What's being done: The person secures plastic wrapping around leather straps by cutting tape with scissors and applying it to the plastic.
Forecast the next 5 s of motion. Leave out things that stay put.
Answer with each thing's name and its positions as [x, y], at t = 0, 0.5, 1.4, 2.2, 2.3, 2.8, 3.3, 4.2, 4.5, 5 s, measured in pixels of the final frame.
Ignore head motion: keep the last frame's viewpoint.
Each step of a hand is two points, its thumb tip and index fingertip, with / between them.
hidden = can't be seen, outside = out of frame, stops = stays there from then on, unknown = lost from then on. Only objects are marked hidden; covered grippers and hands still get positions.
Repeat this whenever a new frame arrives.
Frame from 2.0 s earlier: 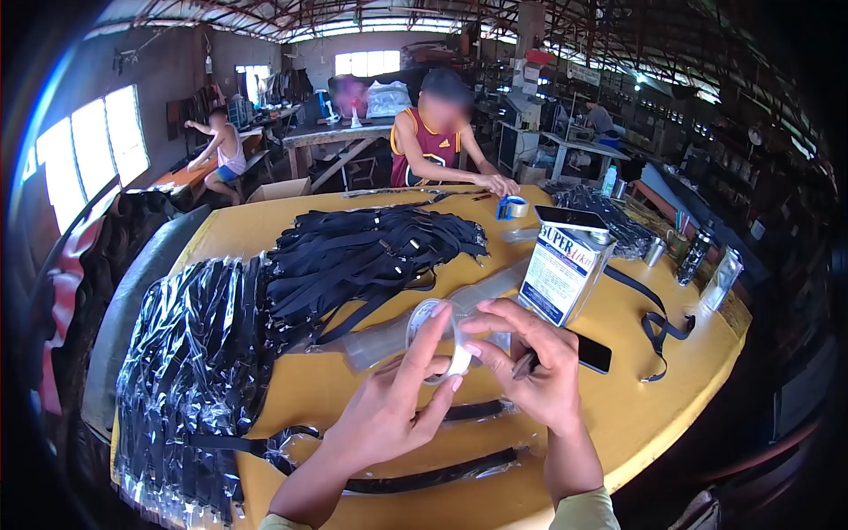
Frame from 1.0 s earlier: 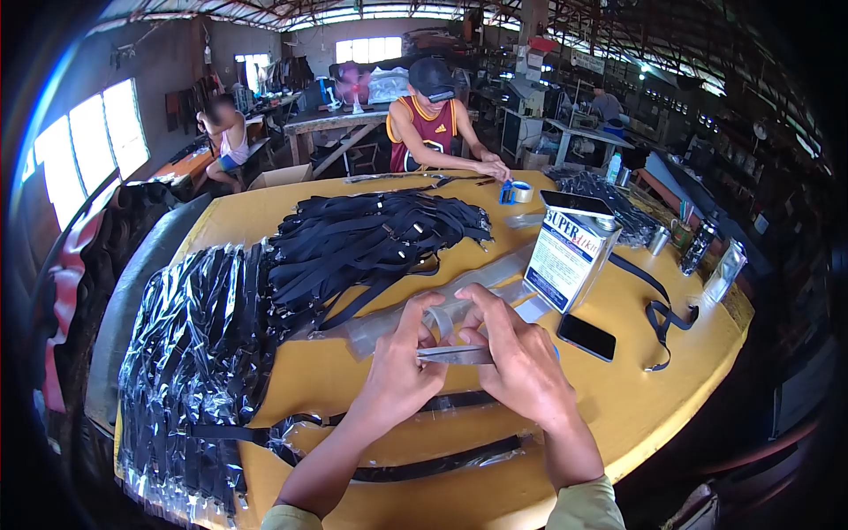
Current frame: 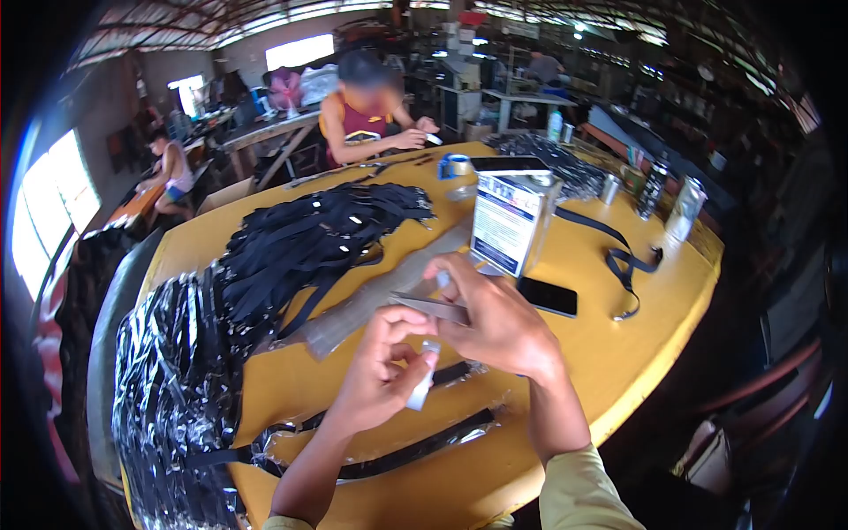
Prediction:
white tape roll: [421, 378] [399, 365] [406, 370] [423, 372] [426, 373] [439, 397] [435, 414] [428, 379] [428, 376] [452, 394]
blue-handled scissors: [444, 310] [522, 320] [554, 375] [562, 359] [561, 357] [493, 331] [462, 319] [491, 328] [575, 356] [562, 367]
left hand: [435, 356]/[416, 318] [403, 333]/[390, 295] [406, 341]/[411, 309] [432, 372]/[419, 303] [431, 375]/[425, 320] [443, 390]/[461, 346] [441, 395]/[461, 368] [435, 372]/[421, 293] [439, 374]/[391, 264] [459, 390]/[419, 280]
right hand: [443, 324]/[434, 271] [479, 314]/[491, 286] [577, 394]/[581, 378] [586, 410]/[585, 354] [587, 408]/[586, 352] [460, 373]/[475, 319] [435, 371]/[443, 336] [471, 365]/[479, 332] [590, 413]/[585, 358] [587, 427]/[583, 376]

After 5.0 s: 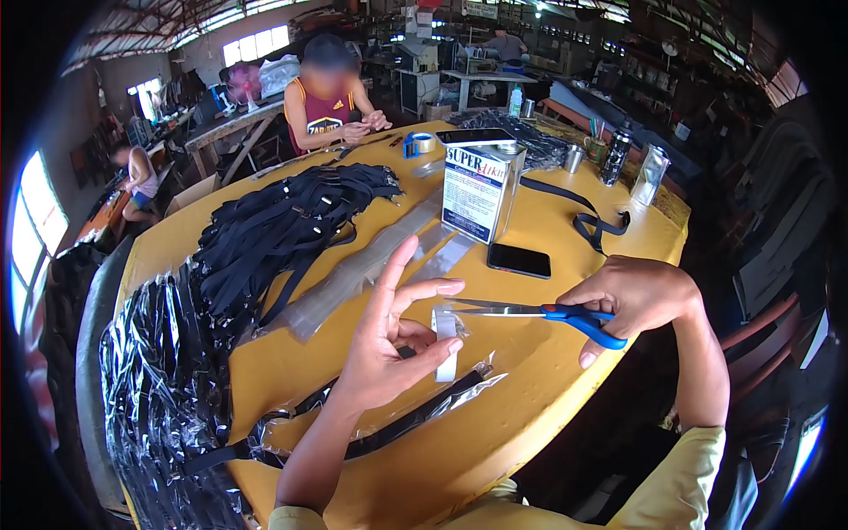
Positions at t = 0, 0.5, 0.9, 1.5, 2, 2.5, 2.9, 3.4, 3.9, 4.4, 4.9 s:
white tape roll: [447, 346] [448, 351] [447, 354] [425, 348] [450, 359] [404, 358] [353, 355] [343, 364] [320, 380] [354, 376] [354, 328]
blue-handled scissors: [547, 313] [539, 315] [535, 315] [592, 307] [580, 321] stops
small piece of tape: hidden hidden hidden [409, 251] [453, 281] [389, 279] [290, 295] [277, 305] [252, 331] hidden hidden
left hand: [452, 343]/[404, 238] [454, 345]/[406, 240] [454, 349]/[406, 240] [433, 337]/[361, 224] [462, 357]/[410, 245] [414, 359]/[330, 247] [355, 352]/[234, 293] [338, 358]/[225, 306] [313, 376]/[202, 332] [364, 385]/[313, 316] [377, 342]/[397, 298]
right hand: [580, 367]/[568, 322] [572, 367]/[556, 322] [569, 363]/[555, 324] [597, 349]/[612, 318] [593, 347]/[609, 324] [597, 337]/[596, 322] [543, 322]/[547, 302] [527, 333]/[532, 310] [426, 422]/[424, 402] [442, 401]/[434, 391] [445, 400]/[435, 395]

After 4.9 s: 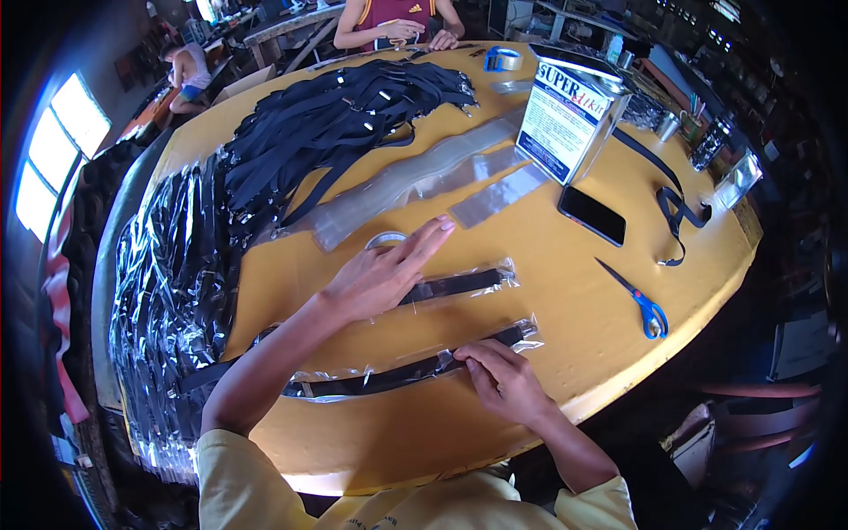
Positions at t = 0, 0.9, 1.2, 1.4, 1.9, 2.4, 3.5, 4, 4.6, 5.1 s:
small piece of tape: hidden hidden hidden hidden hidden hidden [376, 329] [418, 361] hidden hidden
left hand: [410, 270]/[446, 224] [407, 297]/[402, 223] [428, 381]/[433, 329] [428, 379]/[433, 327] [431, 381]/[442, 337] [432, 378]/[443, 330] [397, 370]/[386, 318] [408, 369]/[406, 317] [419, 361]/[428, 325] [420, 359]/[433, 346]
right hand: [470, 360]/[461, 351] [474, 358]/[462, 343] [475, 364]/[464, 342] [475, 365]/[466, 347] [467, 381]/[458, 355] [464, 391]/[472, 339] stops

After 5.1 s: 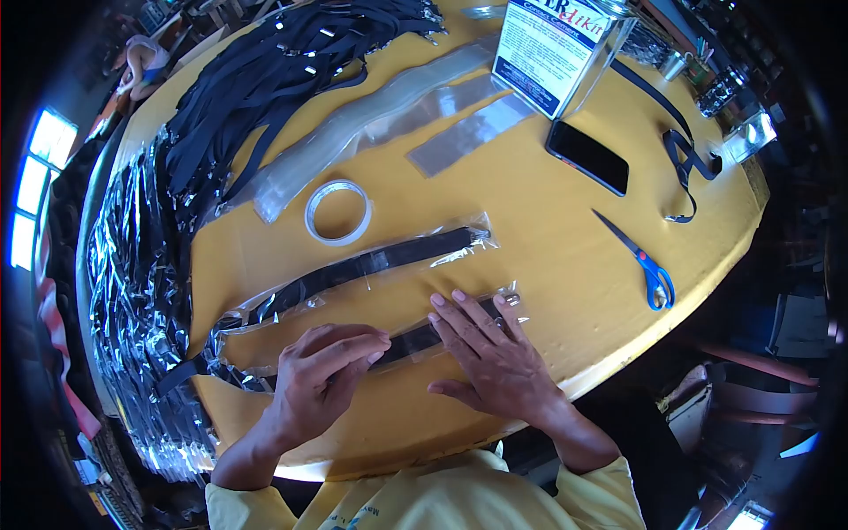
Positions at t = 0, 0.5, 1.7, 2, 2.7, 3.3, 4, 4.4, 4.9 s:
left hand: [370, 355]/[381, 342] [349, 351]/[361, 337] [389, 349]/[371, 271] [390, 349]/[372, 275] [401, 349]/[378, 275] [399, 346]/[379, 262] [409, 343]/[380, 254] stops

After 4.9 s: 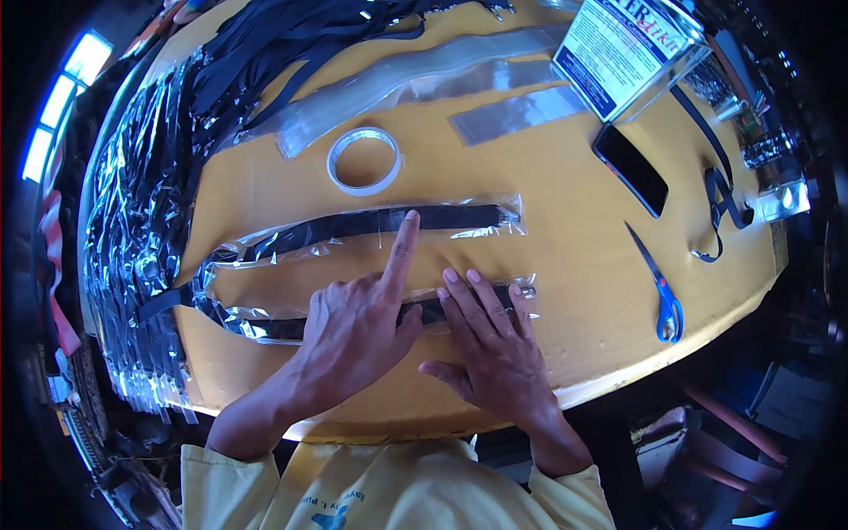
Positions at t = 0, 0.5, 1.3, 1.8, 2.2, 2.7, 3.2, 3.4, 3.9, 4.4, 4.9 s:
black Y-shaped strap in plastic wrap: [201, 289] [201, 289] [201, 289] [201, 289] [201, 289] [201, 289] [201, 289] [201, 289] [201, 289] [175, 298] [177, 281]
left hand: [408, 314]/[403, 213] [408, 365]/[401, 293] [420, 391]/[394, 302] [445, 395]/[452, 306] [441, 385]/[453, 308] [435, 380]/[447, 309] [436, 381]/[448, 302] [399, 387]/[384, 296] [172, 379]/[177, 364] [195, 361]/[210, 357] [179, 373]/[195, 368]
right hand: [425, 366]/[448, 297] [425, 366]/[449, 293] [506, 338]/[550, 267] [510, 335]/[550, 266] [509, 322]/[560, 261] [513, 338]/[563, 273] [530, 326]/[577, 271] [577, 306]/[595, 273] [527, 250]/[526, 234] [166, 316]/[162, 298] [131, 319]/[104, 282]

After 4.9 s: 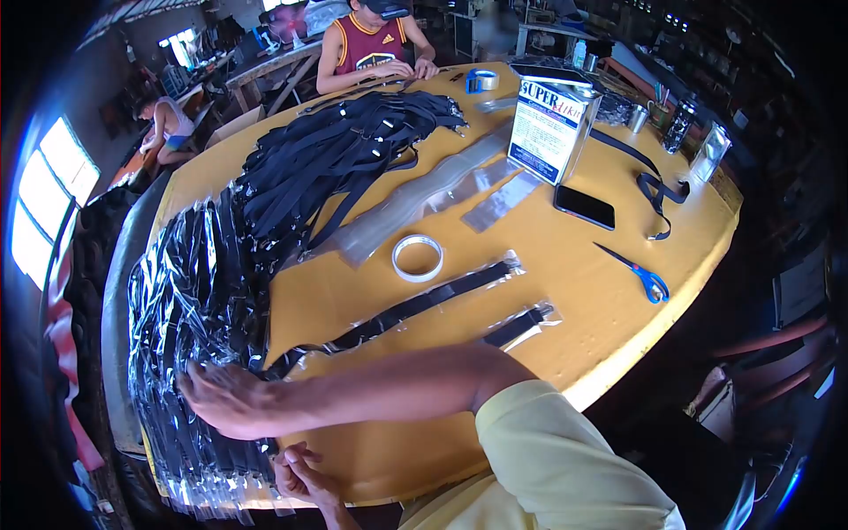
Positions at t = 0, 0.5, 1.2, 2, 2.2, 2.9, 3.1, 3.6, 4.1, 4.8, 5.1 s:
black Y-shaped strap in plastic wrap: [272, 371] [60, 387] [434, 330] [467, 332] [466, 332] [467, 347] stops
small clear plastic sleeve: [481, 180] [481, 180] [481, 180] [481, 180] [481, 180] [481, 180] [481, 180] [497, 186] [487, 191] [449, 276] [442, 292]
left hand: [285, 450]/[299, 446] [336, 458]/[215, 421] [328, 432]/[290, 381] [385, 390]/[366, 340] [425, 339]/[418, 303] [427, 336]/[422, 320] [442, 341]/[436, 309] [422, 340]/[421, 317] [440, 278]/[435, 269] [454, 277]/[449, 276] [441, 274]/[435, 283]

